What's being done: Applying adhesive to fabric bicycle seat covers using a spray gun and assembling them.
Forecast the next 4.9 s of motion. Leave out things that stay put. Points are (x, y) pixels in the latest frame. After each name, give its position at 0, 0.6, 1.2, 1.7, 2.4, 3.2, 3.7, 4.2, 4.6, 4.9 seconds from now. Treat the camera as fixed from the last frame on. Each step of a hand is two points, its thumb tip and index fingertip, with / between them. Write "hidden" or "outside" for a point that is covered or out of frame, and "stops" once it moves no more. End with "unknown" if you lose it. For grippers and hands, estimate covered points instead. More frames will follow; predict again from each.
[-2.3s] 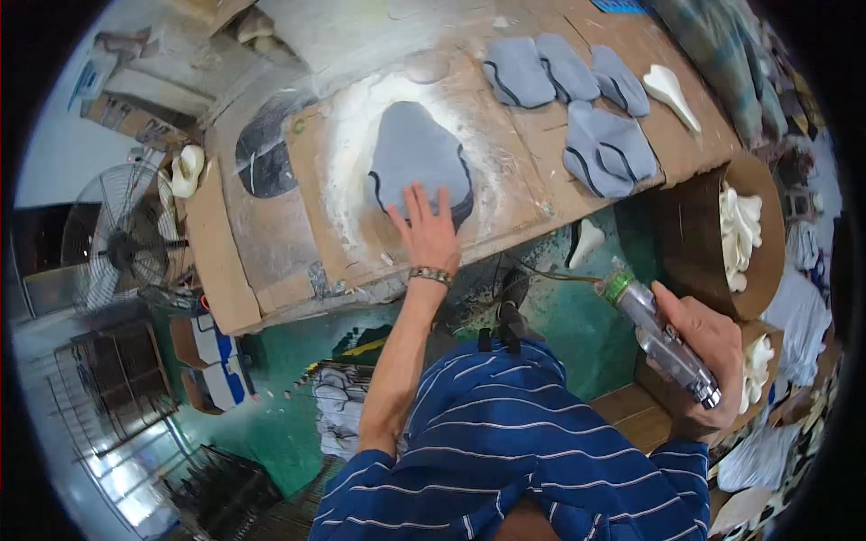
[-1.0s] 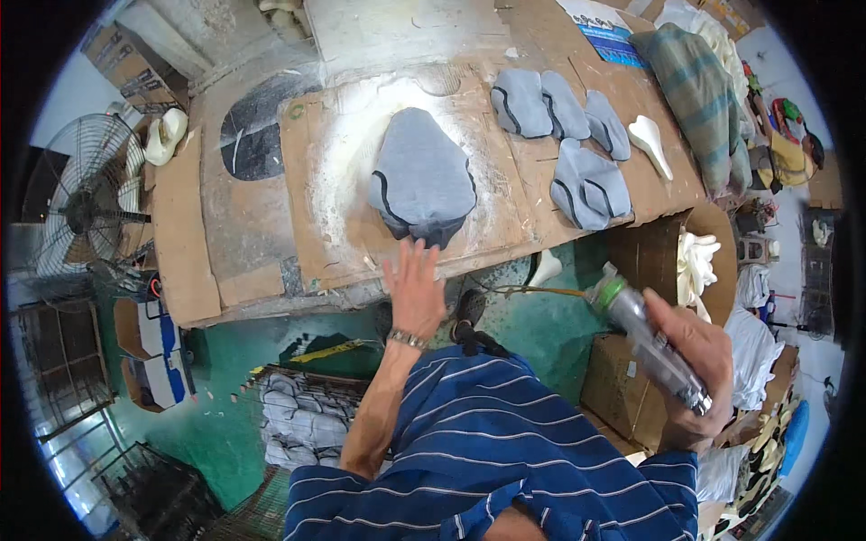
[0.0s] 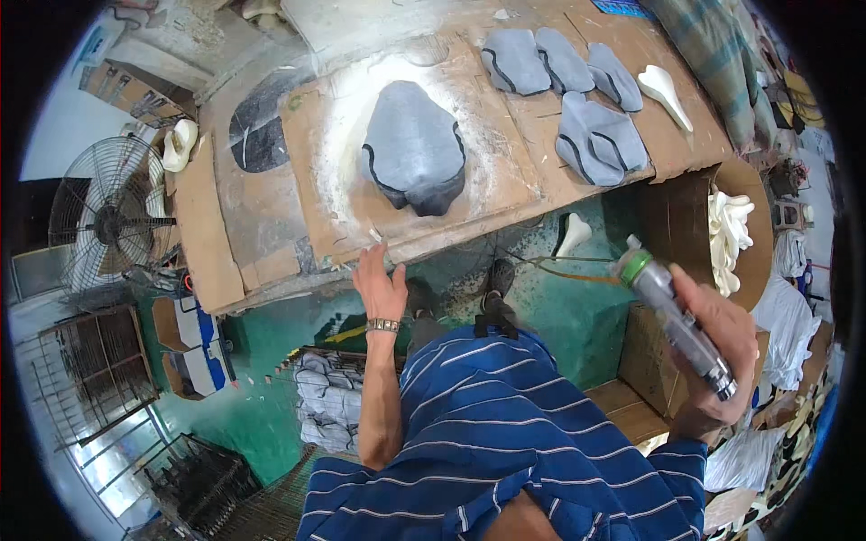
metal spray gun with green collar: (674, 319) (668, 349) (672, 356) (656, 342) (653, 325) (669, 335) (613, 281) (416, 374) (310, 447) (303, 472)
gray fabric seat cover with black trim: (413, 139) (413, 139) (414, 134) (373, 68) (501, 29) (549, 137) stops
left hand: (399, 269)/(382, 245) (381, 195)/(360, 175) (381, 155)/(374, 147) (331, 54)/(322, 46) (469, 3)/outside (473, 248)/(471, 232) (379, 330)/(380, 324) (383, 319)/(385, 314) (384, 317)/(386, 310) (378, 319)/(380, 313)
right hand: (655, 356)/(667, 276) (660, 367)/(669, 299) (675, 403)/(671, 312) (659, 376)/(669, 284) (647, 353)/(661, 291) (664, 369)/(671, 292) (607, 318)/(611, 220) (433, 402)/(390, 287) (340, 466)/(275, 388) (331, 485)/(269, 417)

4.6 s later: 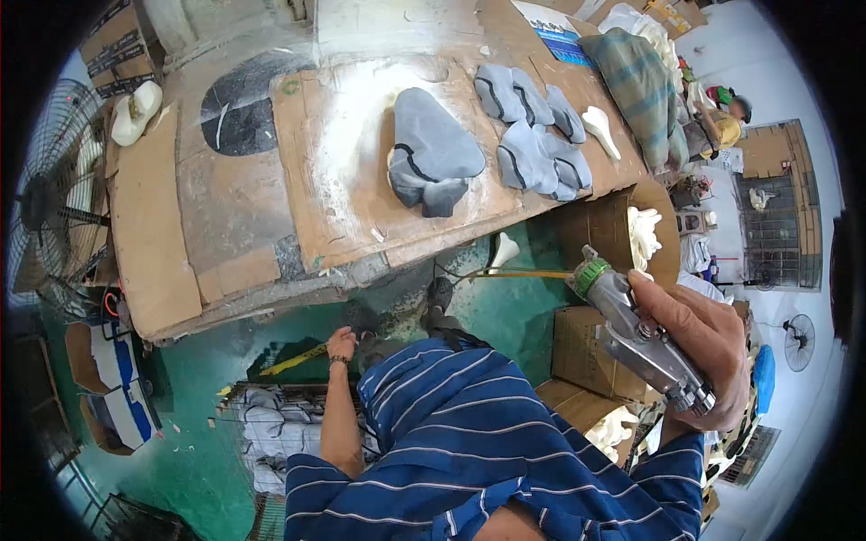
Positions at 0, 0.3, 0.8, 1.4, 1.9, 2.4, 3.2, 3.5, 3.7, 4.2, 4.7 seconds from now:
metal spray gun with green collar: (639, 334) (638, 368) (624, 360) (591, 381) (600, 441) (614, 405) (669, 333) (669, 290) (671, 275) (677, 246) (675, 244)
left hand: (349, 335)/(348, 327) (345, 336)/(344, 331) (487, 204)/(462, 160) (492, 223)/(473, 182) (380, 209)/(379, 201) (415, 145)/(412, 133) (383, 137)/(386, 108) (415, 149)/(430, 119) (433, 186)/(455, 158) (455, 201)/(475, 172) (413, 277)/(420, 251)
right hand: (630, 362)/(639, 269) (622, 394)/(633, 305) (619, 384)/(625, 305) (594, 396)/(596, 318) (593, 457)/(613, 390) (602, 428)/(623, 362) (660, 344)/(668, 293) (664, 306)/(666, 263) (669, 292)/(669, 248) (675, 259)/(673, 223) (674, 262)/(662, 217)

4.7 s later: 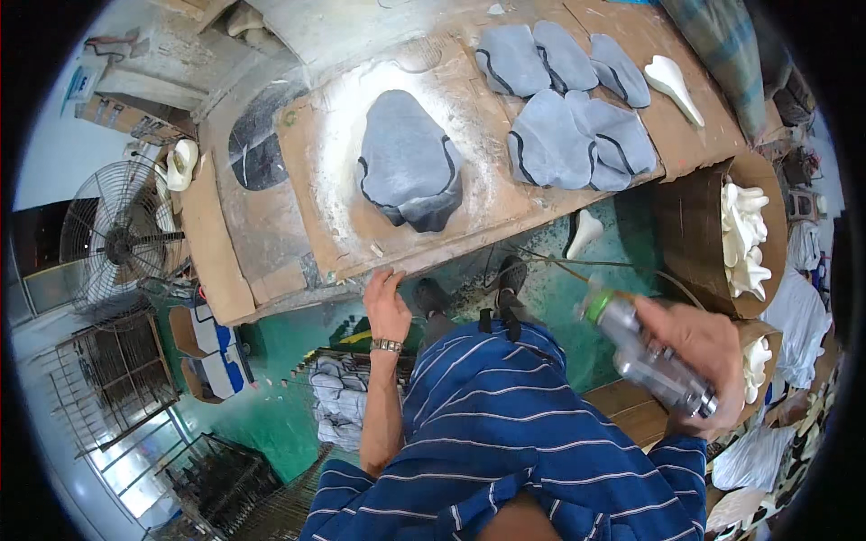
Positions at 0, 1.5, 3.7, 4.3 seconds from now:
metal spray gun with green collar: (648, 354) (682, 375) (342, 334) (296, 203)
gray fabric seat cover with black trim: (405, 147) (417, 141) (240, 172) (243, 175)
left hand: (395, 298)/(401, 274) (387, 173)/(381, 164) (237, 207)/(226, 192) (278, 318)/(278, 311)
right hand: (635, 384)/(638, 296) (668, 391)/(683, 327) (362, 356)/(350, 304) (313, 220)/(300, 177)

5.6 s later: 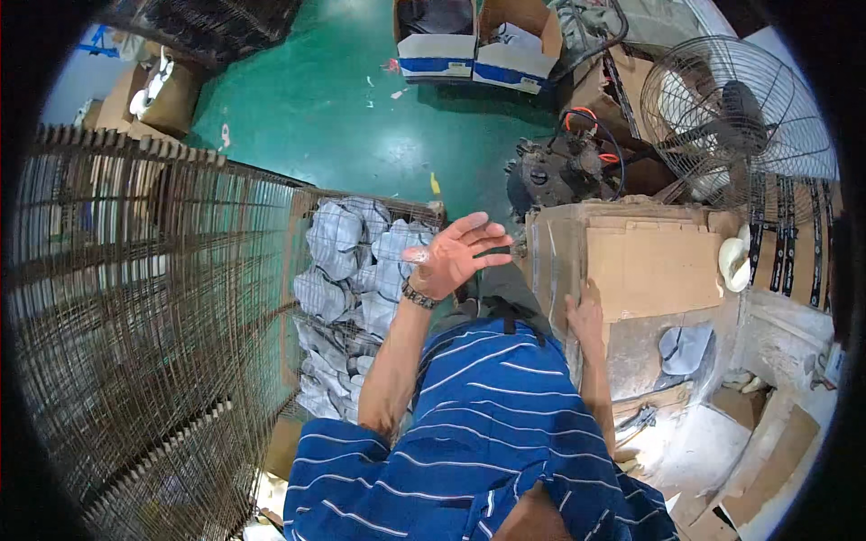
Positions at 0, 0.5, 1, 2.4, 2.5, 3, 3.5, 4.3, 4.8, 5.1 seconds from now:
stack of gray and black seat covers: hidden (516, 40) (516, 40) (514, 49) (516, 52) (513, 19) (469, 33) (458, 31) outside outside
stack of gray and black seat covers: hidden hidden hidden hidden hidden outside outside (516, 35) outside outside
left hand: (396, 255)/(486, 215) (362, 148)/(397, 137) (389, 68)/(421, 69) (458, 27)/(468, 45) (469, 23)/(479, 40) (517, 14)/(508, 23) (463, 27)/(451, 39) (453, 18)/(435, 38) outside outside
right hand: (572, 299)/(587, 280) (569, 201)/(576, 190) (559, 155)/(564, 152) (518, 54)/(528, 59) (529, 52)/(538, 58) (522, 19)/(526, 23) (503, 24)/(507, 36) (531, 59)/(544, 65) (559, 18)/(561, 23) (554, 36)/(554, 42)

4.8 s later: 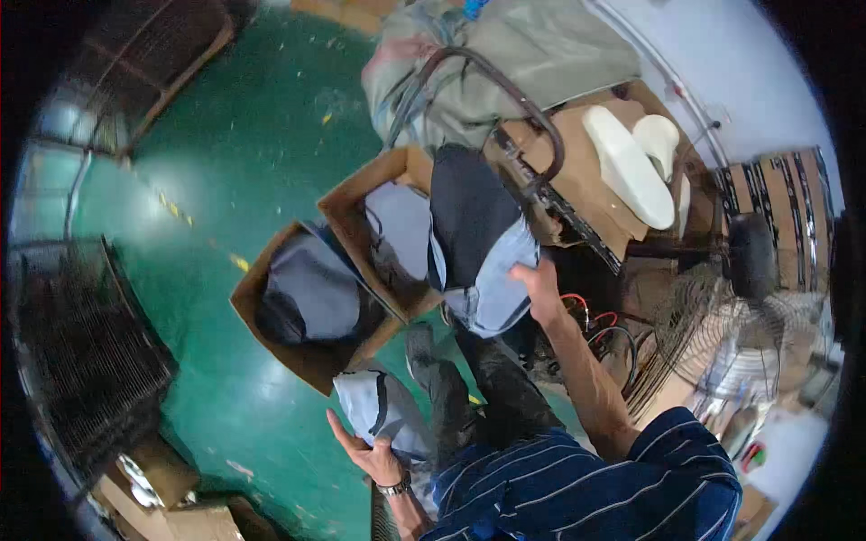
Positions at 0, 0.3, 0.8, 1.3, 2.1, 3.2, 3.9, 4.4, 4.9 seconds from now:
stack of gray and black seat covers: (383, 413) (419, 446) (588, 465) (659, 486) (685, 452) (690, 421) stops
stack of gray and black seat covers: (482, 241) (591, 390) (630, 482) (619, 530) outside (652, 530) (675, 520) (712, 522) (730, 510)
left hand: (381, 434)/(330, 412) (406, 448)/(336, 396) (571, 465)/(600, 415) (662, 494)/(682, 459) (699, 462)/(713, 449) (675, 489)/(683, 480) (659, 533)/(670, 509) (692, 521)/(701, 507) (729, 496)/(728, 485)
right hand: (513, 275)/(508, 264) (570, 390)/(563, 377) (589, 480)/(586, 472) (579, 533)/(577, 528) outside (633, 536)/(630, 533) (656, 523)/(655, 519) (689, 530)/(685, 519) (710, 509)/(715, 503)

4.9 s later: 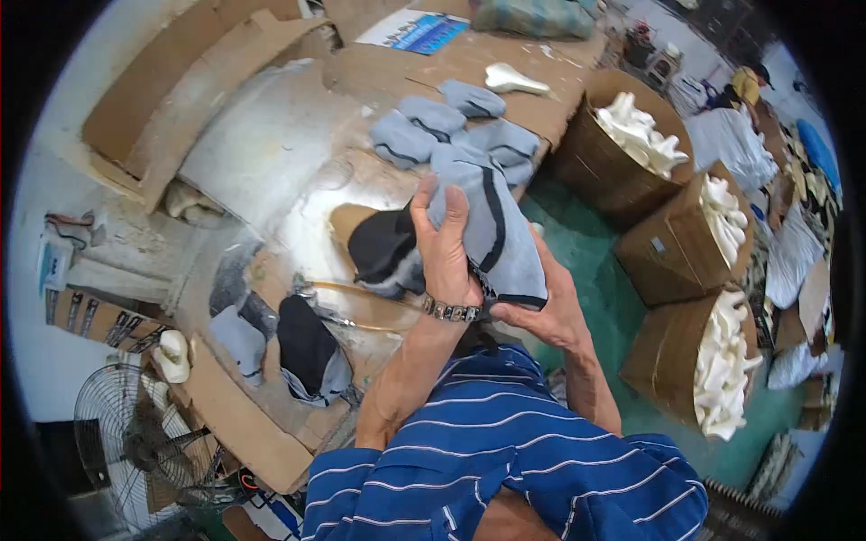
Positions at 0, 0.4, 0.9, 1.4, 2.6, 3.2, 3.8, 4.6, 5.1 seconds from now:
stack of gray and black seat covers: (487, 227) (402, 150) (328, 167) (295, 135) (389, 255) (386, 243) (388, 255) (396, 251) (395, 259)
left hand: (454, 191)/(441, 175) (297, 128)/(331, 111) (230, 185)/(250, 158) (222, 187)/(234, 154) (336, 322)/(353, 291) (349, 303)/(360, 273) (345, 322)/(353, 294) (361, 308)/(373, 295) (364, 281)/(337, 301)
right hand: (491, 311)/(519, 222) (408, 273)/(393, 249) (351, 238)/(332, 195) (384, 92)/(340, 96) (425, 212)/(406, 223) (416, 195)/(405, 210) (408, 205)/(400, 215) (410, 218)/(409, 229) (421, 247)/(423, 257)

